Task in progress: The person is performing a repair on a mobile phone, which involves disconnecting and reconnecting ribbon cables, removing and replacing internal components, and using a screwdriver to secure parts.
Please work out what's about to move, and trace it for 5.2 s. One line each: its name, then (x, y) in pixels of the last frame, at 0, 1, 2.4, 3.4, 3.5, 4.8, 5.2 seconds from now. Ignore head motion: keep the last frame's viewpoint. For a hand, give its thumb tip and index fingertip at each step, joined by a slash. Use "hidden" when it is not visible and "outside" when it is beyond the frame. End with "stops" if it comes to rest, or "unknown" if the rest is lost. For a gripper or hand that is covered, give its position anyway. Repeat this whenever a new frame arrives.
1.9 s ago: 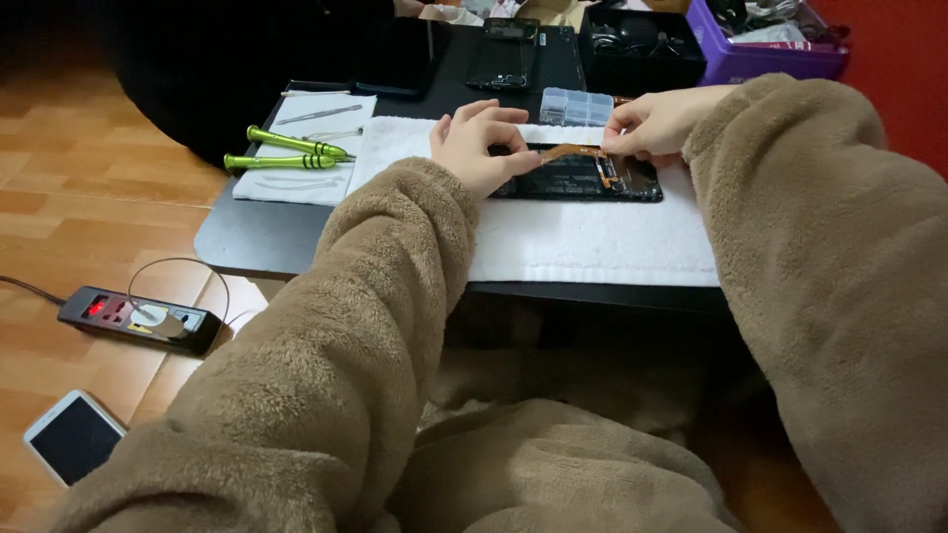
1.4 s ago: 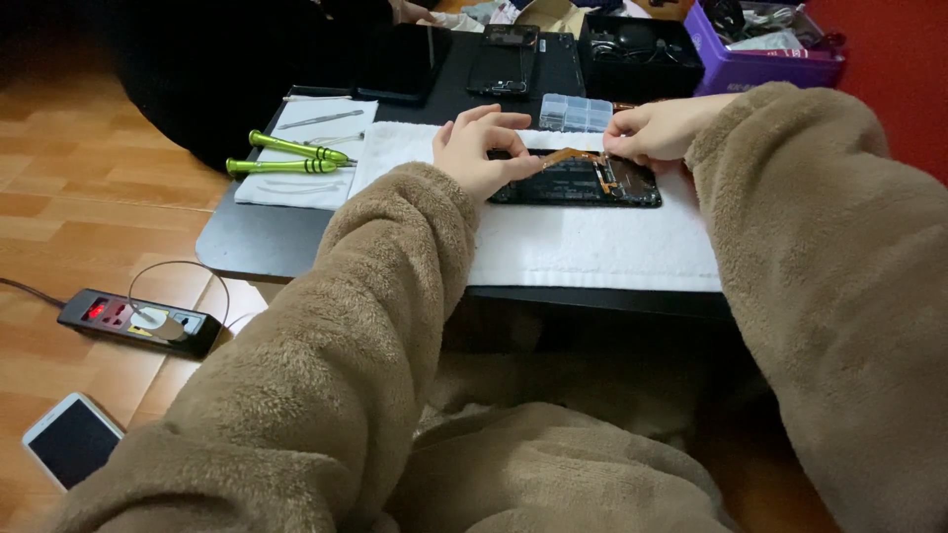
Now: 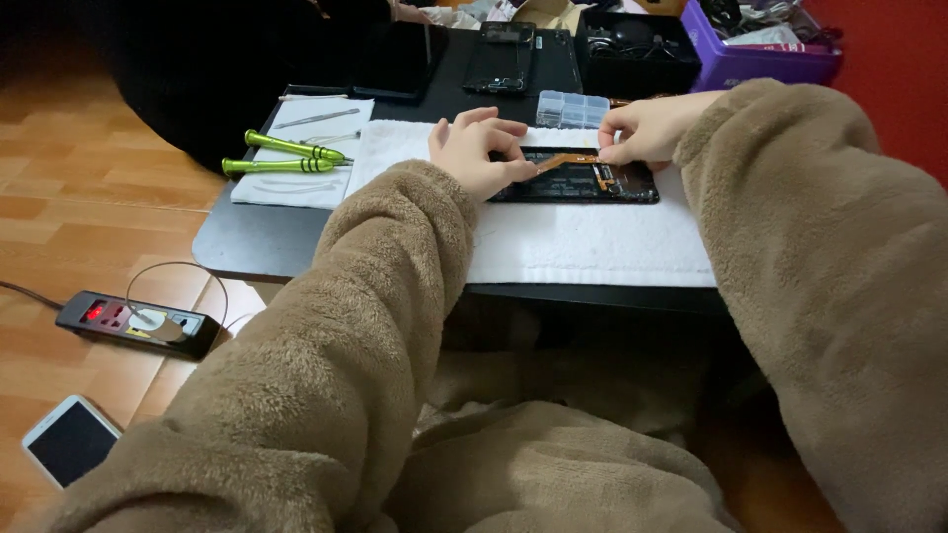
narrow orange ribbon cable: (567, 157) (541, 167) (509, 179) stops
left hand: (533, 170)/(518, 184) (491, 165)/(492, 142) (493, 167)/(498, 142) stops
right hand: (599, 156)/(608, 161) (548, 145)/(540, 146) (520, 176)/(513, 186) (524, 173)/(512, 184) (525, 174)/(510, 180) (516, 175)/(510, 185) (512, 183)/(521, 195)

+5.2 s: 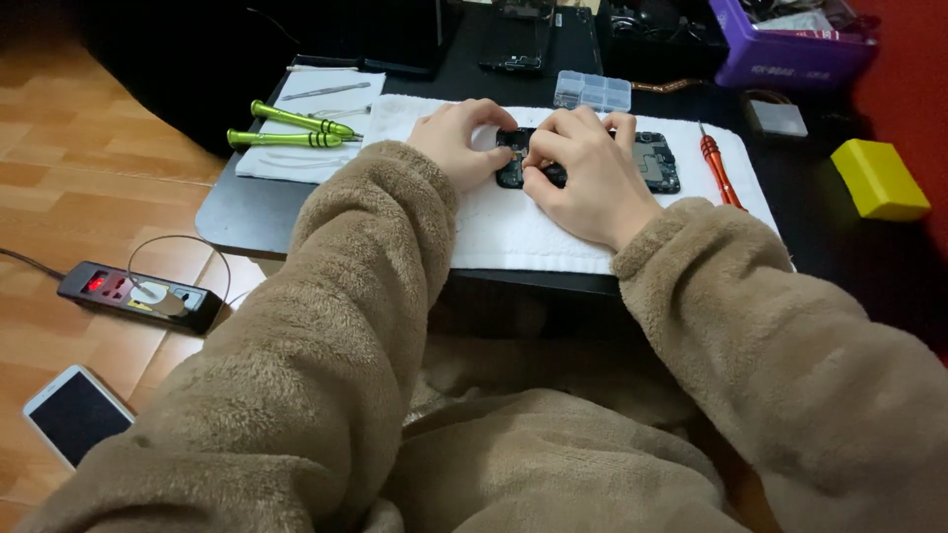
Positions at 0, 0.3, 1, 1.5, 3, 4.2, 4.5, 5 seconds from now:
narrow orange ribbon cable: (533, 163) (538, 160) (547, 155) (553, 157) hidden (573, 149) stops
left hand: (510, 149)/(516, 130) (511, 153)/(515, 135) (510, 151)/(520, 137) (510, 152)/(517, 136) (515, 150)/(521, 140) (524, 156)/(521, 97) (523, 152)/(513, 100) (523, 149)/(515, 111)
right hand: (530, 169)/(539, 182) (522, 172)/(536, 176) (522, 163)/(530, 165) (529, 160)/(528, 158) (550, 162)/(525, 171) (603, 121)/(571, 119) (643, 84)/(636, 70) (665, 98)/(638, 94)

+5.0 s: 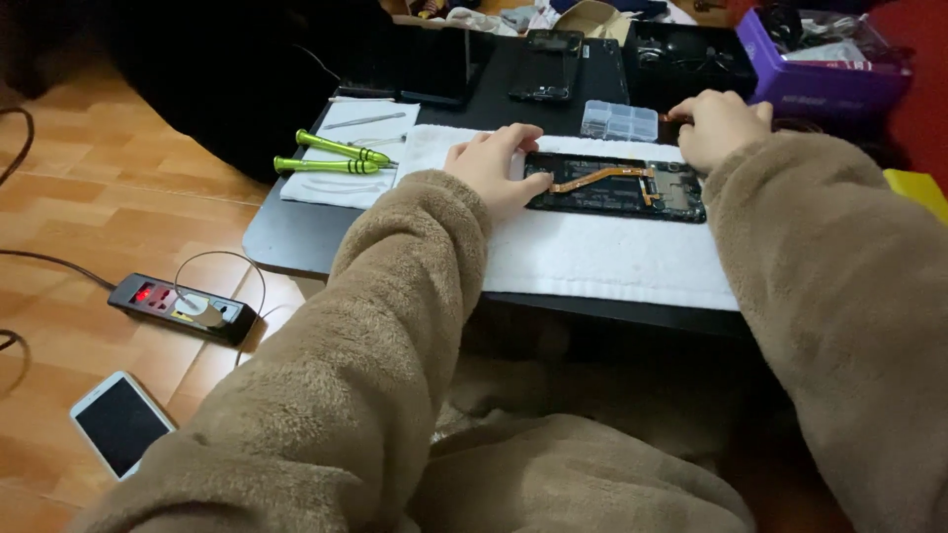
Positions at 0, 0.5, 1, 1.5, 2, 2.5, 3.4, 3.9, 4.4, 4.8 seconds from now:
wide orange ribbon cable marked 2: (668, 118) (671, 135) (668, 139) (712, 131) (597, 143) (599, 176) (603, 200) stops
left hand: (549, 175)/(542, 139) (548, 174)/(543, 141) (547, 174)/(542, 140) (547, 165)/(543, 136) (535, 127)/(545, 113) (547, 153)/(543, 169) (554, 172)/(537, 191) (554, 193)/(542, 191) stops
right hand: (692, 126)/(664, 121) (683, 129)/(677, 130) (682, 132)/(679, 131) (712, 56)/(707, 70) (635, 103)/(641, 103) (632, 152)/(632, 156) (643, 176)/(639, 181) (645, 177)/(643, 181) (640, 187)/(636, 180) (637, 189)/(634, 175)

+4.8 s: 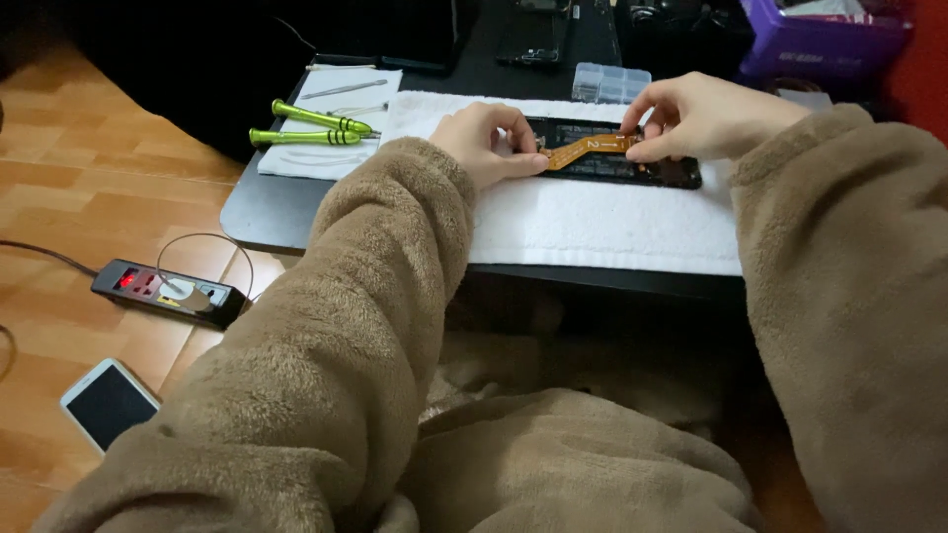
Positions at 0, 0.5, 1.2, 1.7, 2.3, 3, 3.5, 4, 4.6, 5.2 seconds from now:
right hand: (628, 156)/(625, 142) (627, 153)/(628, 139) (644, 139)/(644, 140) (638, 147)/(637, 147) (645, 146)/(646, 153) (644, 153)/(666, 157) (643, 155)/(679, 158) (642, 151)/(674, 152) (647, 140)/(676, 150) (648, 144)/(672, 153)

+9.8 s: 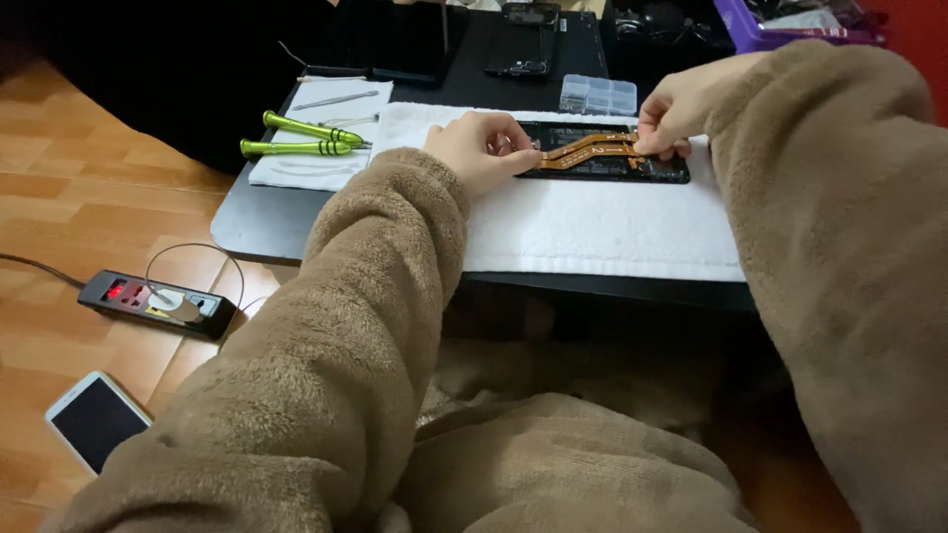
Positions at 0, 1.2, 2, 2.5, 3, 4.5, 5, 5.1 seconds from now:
wide orange ribbon cable marked 2: (590, 150) (570, 158) (537, 161) (542, 159) (538, 163) (540, 161) hidden hidden
left hand: (541, 152)/(526, 164) (518, 140)/(527, 120) (516, 143)/(526, 126) (518, 145)/(528, 129) stops
right hand: (635, 150)/(657, 154) (546, 157)/(532, 150) (542, 169)/(529, 158) (561, 173)/(533, 173) (557, 172)/(535, 174) (546, 177)/(541, 178) (545, 166)/(534, 165) (544, 167)/(533, 164)

